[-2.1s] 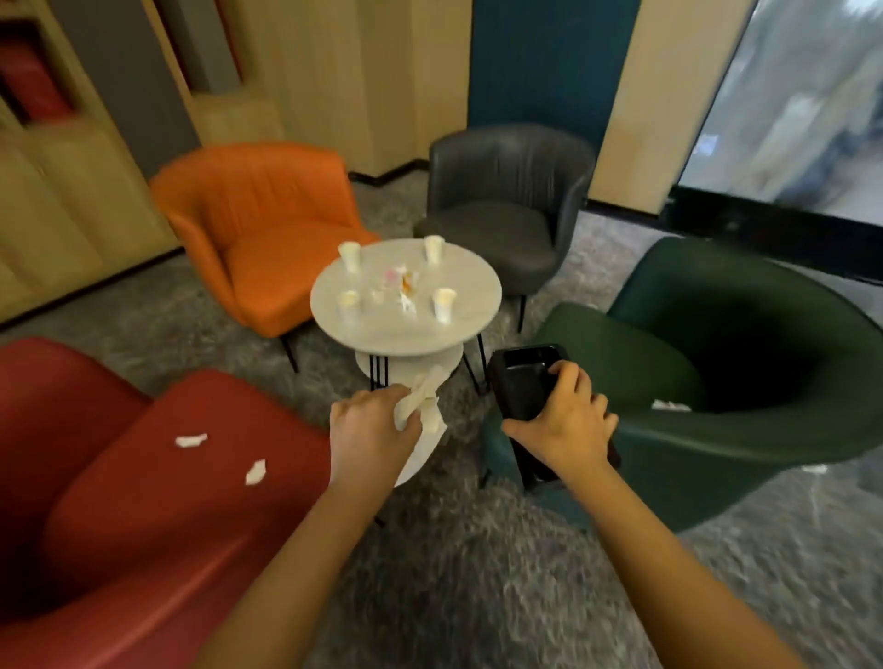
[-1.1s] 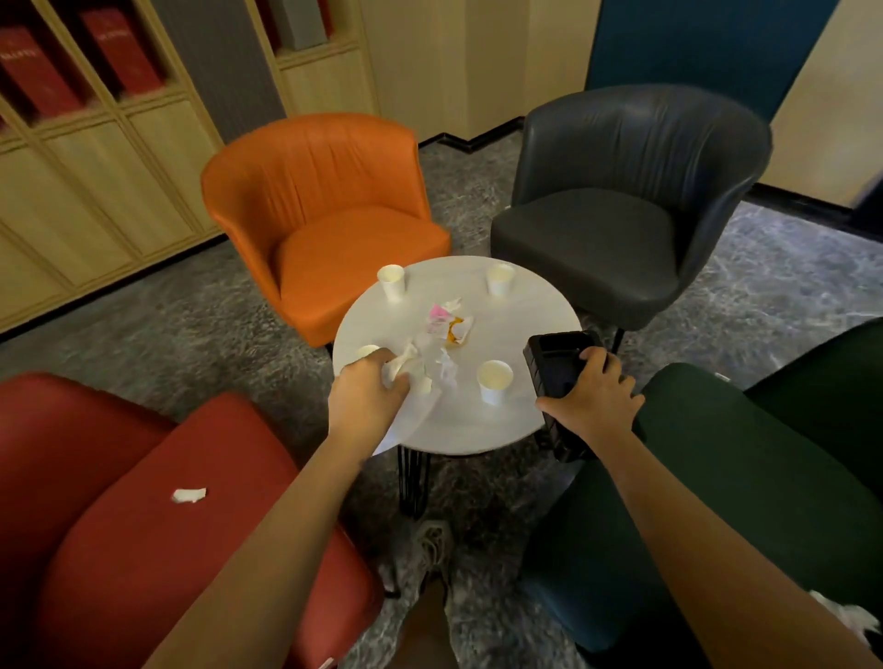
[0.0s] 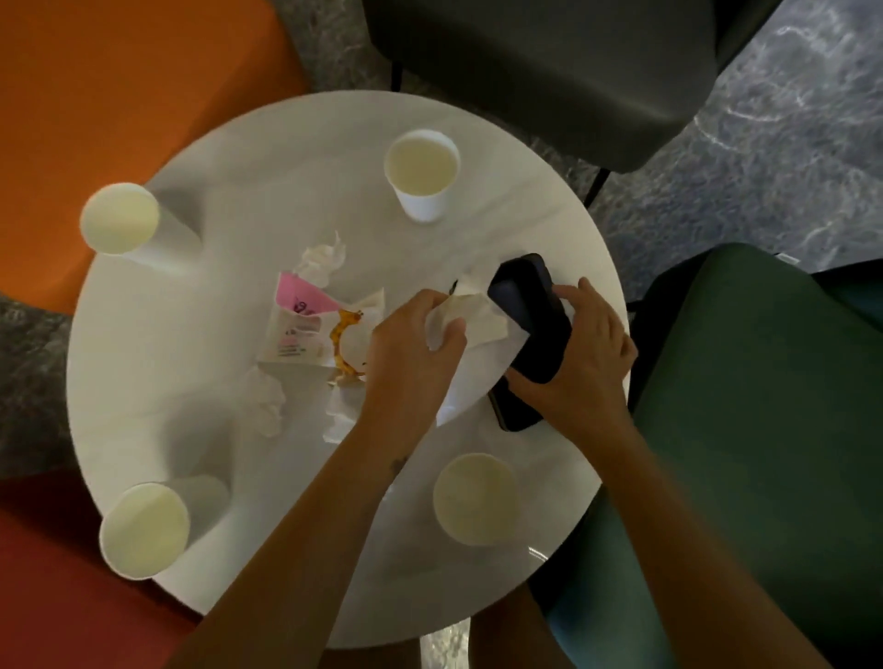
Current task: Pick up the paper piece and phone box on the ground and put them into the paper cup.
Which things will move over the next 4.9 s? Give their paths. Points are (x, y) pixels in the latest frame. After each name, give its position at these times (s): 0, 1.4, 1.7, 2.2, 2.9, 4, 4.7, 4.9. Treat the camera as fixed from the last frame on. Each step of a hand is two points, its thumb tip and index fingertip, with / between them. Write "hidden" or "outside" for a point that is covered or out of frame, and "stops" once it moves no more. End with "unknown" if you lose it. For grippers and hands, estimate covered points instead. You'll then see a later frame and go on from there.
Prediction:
large white paper piece: (472, 338) (497, 315) stops
pink and white snack wrapper: (322, 328) (322, 328) (313, 332) (347, 298) (544, 322) (536, 331) stops
crumpled white tissue ball: (322, 259) (322, 259) (322, 259) (322, 259) (322, 259) (316, 266) (250, 365) (192, 396)
twisted white tissue: (342, 411) (342, 411) (342, 411) (342, 411) (390, 394) (294, 336) (184, 364) (159, 398)
small crumpled white tissue: (262, 400) (262, 400) (276, 393) (298, 381) (389, 362) hidden hidden hidden
left hand: (460, 313)/(450, 301) (366, 338)/(342, 291) (366, 412)/(287, 362) (382, 422)/(287, 352) (383, 376)/(393, 340) (281, 347)/(298, 323) (156, 333)/(167, 321) (109, 371)/(135, 350)
right hand: (505, 365)/(555, 288) (423, 339)/(429, 271) (326, 375)/(335, 292) (360, 343)/(376, 275) (517, 376)/(588, 335) (318, 291)/(309, 239) (220, 390)/(190, 312) (167, 418)/(120, 363)

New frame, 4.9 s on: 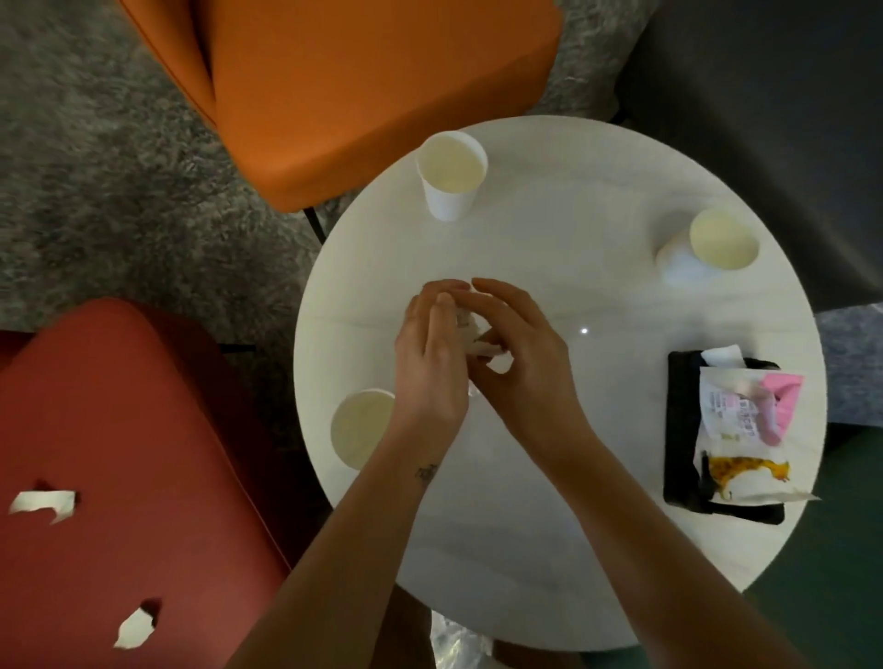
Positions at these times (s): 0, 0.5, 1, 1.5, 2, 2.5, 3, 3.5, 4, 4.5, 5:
crumpled white tissue ball: (481, 345) (416, 431) (361, 446) (368, 445) stops
twisted white tissue: (466, 335) (370, 435) (357, 450) stops
long white paper scrap: (44, 503) (44, 503) (44, 503) (44, 503) (44, 503) (44, 503) (44, 503) (49, 506) (78, 522) (257, 551) (668, 576)
small white paper scrap: (135, 628) (135, 628) (135, 628) (135, 628) (135, 628) (135, 628) (100, 609) (87, 565) (71, 512) (247, 546) (695, 593)
left hand: (442, 293)/(473, 287) (390, 421)/(381, 397) (346, 453)/(340, 443) (269, 520)/(282, 470) outside outside/(7, 663) (40, 634)/(29, 615) (46, 516)/(7, 498) (50, 529)/(64, 507) (241, 557)/(217, 552) (654, 590)/(668, 592)
right hand: (451, 352)/(450, 290) (398, 420)/(394, 417) (370, 445)/(368, 445) (358, 479)/(357, 455) outside/(71, 668) (126, 660)/(118, 624) (117, 599)/(99, 594) (66, 505)/(66, 488) (70, 510)/(69, 515) (233, 535)/(258, 549) (667, 586)/(689, 607)

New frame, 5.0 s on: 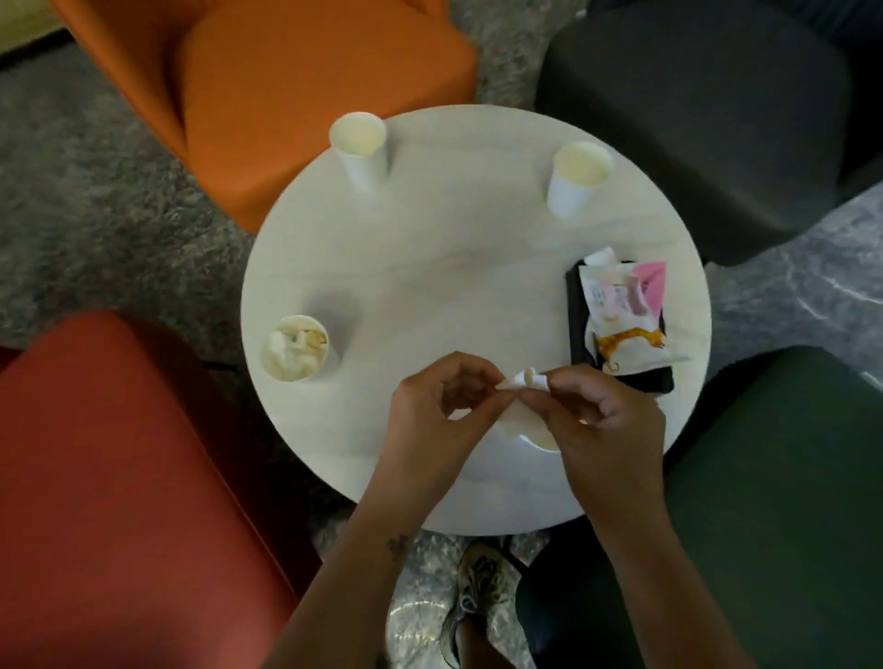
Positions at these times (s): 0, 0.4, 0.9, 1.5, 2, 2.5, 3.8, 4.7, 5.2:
long white paper scrap: (521, 383) (318, 335) (286, 347) (322, 339) (336, 282) (416, 284) (501, 158) (276, 54) (482, 166)
small white paper scrap: (533, 379) (321, 332) (291, 343) hidden hidden hidden hidden hidden hidden
white paper cup: (298, 348) (298, 348) (298, 348) (323, 337) (333, 277) (412, 279) (498, 152) (271, 47) (479, 158)
white paper cup: (535, 425) (535, 425) (529, 416) (439, 368) (416, 331) (408, 285) (503, 147) (272, 34) (476, 152)
white paper cup: (578, 177) (578, 177) (578, 177) (578, 177) (578, 177) (578, 177) (486, 211) (319, 121) (481, 224)
white paper cup: (360, 148) (360, 148) (360, 148) (360, 148) (360, 148) (360, 148) (360, 148) (362, 139) (473, 162)
left hand: (511, 395)/(511, 381) (327, 332)/(327, 325) (303, 359)/(288, 322) (348, 356)/(337, 307) (360, 297)/(338, 237) (437, 304)/(420, 243) (533, 161)/(507, 107) (302, 56)/(261, 3) (502, 157)/(499, 120)
right hand: (518, 386)/(522, 383) (487, 392)/(500, 362) (496, 429)/(525, 371) (398, 400)/(455, 327) (389, 353)/(445, 290) (384, 307)/(461, 240) (484, 184)/(524, 143) (330, 144)/(368, 121) (456, 181)/(500, 141)

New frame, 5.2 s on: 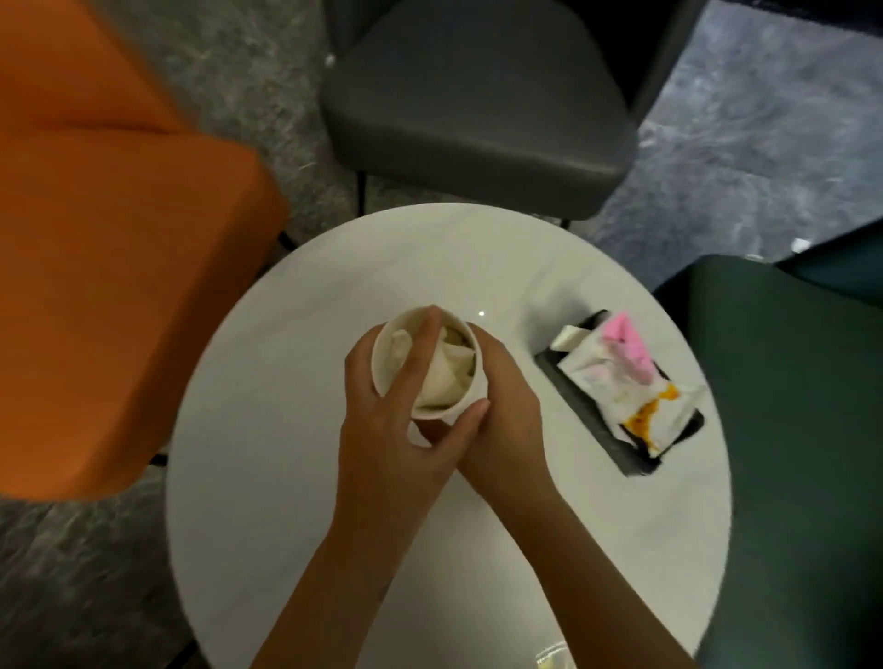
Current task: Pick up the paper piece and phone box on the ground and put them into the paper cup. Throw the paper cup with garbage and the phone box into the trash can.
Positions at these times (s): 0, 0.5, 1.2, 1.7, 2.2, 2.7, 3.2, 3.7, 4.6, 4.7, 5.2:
pink and white snack wrapper: (628, 383) (628, 383) (628, 383) (628, 383) (628, 383) (628, 383) (614, 369) (585, 376) hidden hidden hidden
long white paper scrap: (437, 370) (782, 327) outside outside outside hidden hidden hidden hidden hidden hidden
white paper cup: (429, 364) (773, 319) outside outside outside (798, 294) (573, 338) (549, 403) hidden hidden hidden
white paper cup: (430, 370) (772, 325) outside outside outside (798, 300) (574, 346) (552, 412) hidden hidden hidden
white paper cup: (430, 374) (752, 331) outside outside outside (783, 308) (568, 352) (548, 417) hidden hidden hidden
white paper cup: (432, 381) (774, 333) outside outside outside (802, 308) (579, 358) (559, 424) hidden hidden hidden
crumpled white tissue wad: hidden outside outside outside outside (806, 283) (578, 339) (554, 402) hidden hidden hidden
left hand: (484, 381)/(432, 319) (820, 362)/(807, 271) outside outside outside (823, 310)/(788, 287) (615, 360)/(580, 341) (596, 417)/(555, 402) unknown
right hand: (411, 393)/(440, 332) (767, 369)/(808, 294) outside outside outside (826, 299)/(773, 318) (630, 361)/(641, 311) (591, 421)/(586, 350) unknown

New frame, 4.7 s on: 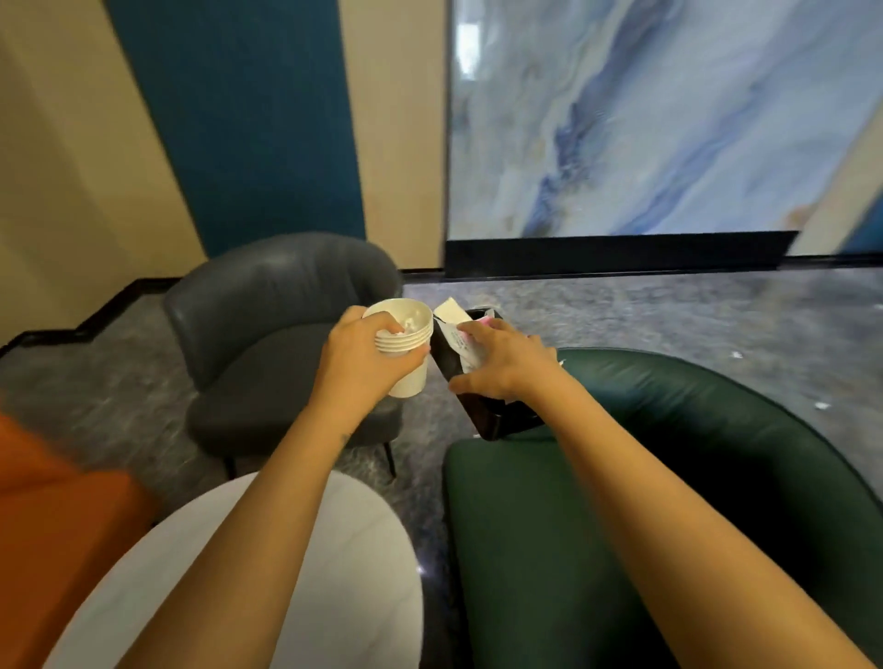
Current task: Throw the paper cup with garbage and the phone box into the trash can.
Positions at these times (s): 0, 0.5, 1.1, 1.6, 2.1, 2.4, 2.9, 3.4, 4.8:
black plastic box tray: (486, 379) outside hidden hidden hidden hidden hidden hidden hidden
large white paper piece: (451, 312) outside hidden hidden hidden hidden hidden hidden hidden
pink and white snack wrapper: (469, 343) outside hidden hidden hidden hidden hidden hidden hidden
white paper cup: (400, 331) outside hidden hidden hidden hidden hidden hidden hidden
white paper cup: (402, 342) outside hidden hidden hidden hidden hidden hidden hidden
white paper cup: (403, 350) outside hidden hidden hidden hidden hidden hidden hidden
white paper cup: (404, 367) outside hidden hidden hidden hidden hidden hidden hidden
crumpled white tissue wad: (408, 321) outside hidden hidden hidden hidden hidden hidden hidden
left hand: (424, 344)/(402, 326) outside unknown
right hand: (447, 378)/(457, 322) outside unknown

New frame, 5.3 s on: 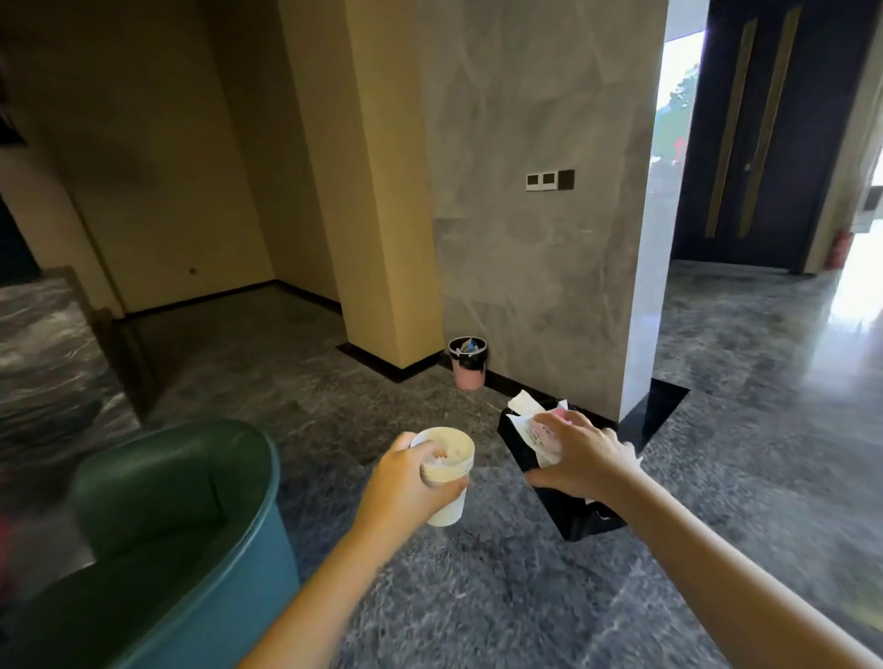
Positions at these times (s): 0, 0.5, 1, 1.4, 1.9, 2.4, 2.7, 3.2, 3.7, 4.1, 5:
black plastic box tray: (568, 476) (509, 332) (475, 285) (475, 269) (477, 282) (474, 323) (471, 337) (470, 339) (470, 343) (469, 338) (467, 346)
large white paper piece: (524, 404) (492, 303) (466, 269) (470, 257) (474, 274) (474, 319) (474, 332) (474, 335) (475, 339) (473, 334) (472, 343)
pink and white snack wrapper: (548, 435) (501, 316) (472, 277) (473, 264) (476, 279) (475, 322) (474, 335) (477, 337) (478, 341) (478, 337) (478, 345)
white paper cup: (443, 458) (446, 321) (434, 279) (439, 261) (451, 276) (457, 317) (456, 334) stops
white paper cup: (443, 469) (447, 325) (434, 282) (439, 263) (451, 277) (457, 317) (456, 334) stops
white paper cup: (444, 480) (447, 329) (434, 284) (439, 264) (451, 278) (457, 318) (455, 334) stops
white paper cup: (444, 497) (448, 335) (435, 288) (440, 267) (450, 279) (456, 318) (455, 335) stops
crumpled white tissue wad: hidden (448, 318) (435, 278) (441, 261) (452, 276) (458, 317) (457, 334) stops
left hand: (465, 473)/(448, 452) (456, 327)/(447, 325) (440, 282)/(435, 280) (444, 264)/(441, 261) (454, 280)/(452, 276) (459, 320)/(457, 317) (458, 336)/(456, 334) stops
right hand: (526, 471)/(529, 411) (491, 330)/(494, 310) (462, 284)/(468, 274) (465, 270)/(471, 261) (468, 284)/(475, 276) (467, 324)/(475, 321) (465, 337)/(474, 335) (467, 339)/(475, 337) (467, 342)/(473, 341) (463, 338)/(472, 336) (461, 350)/(469, 344)

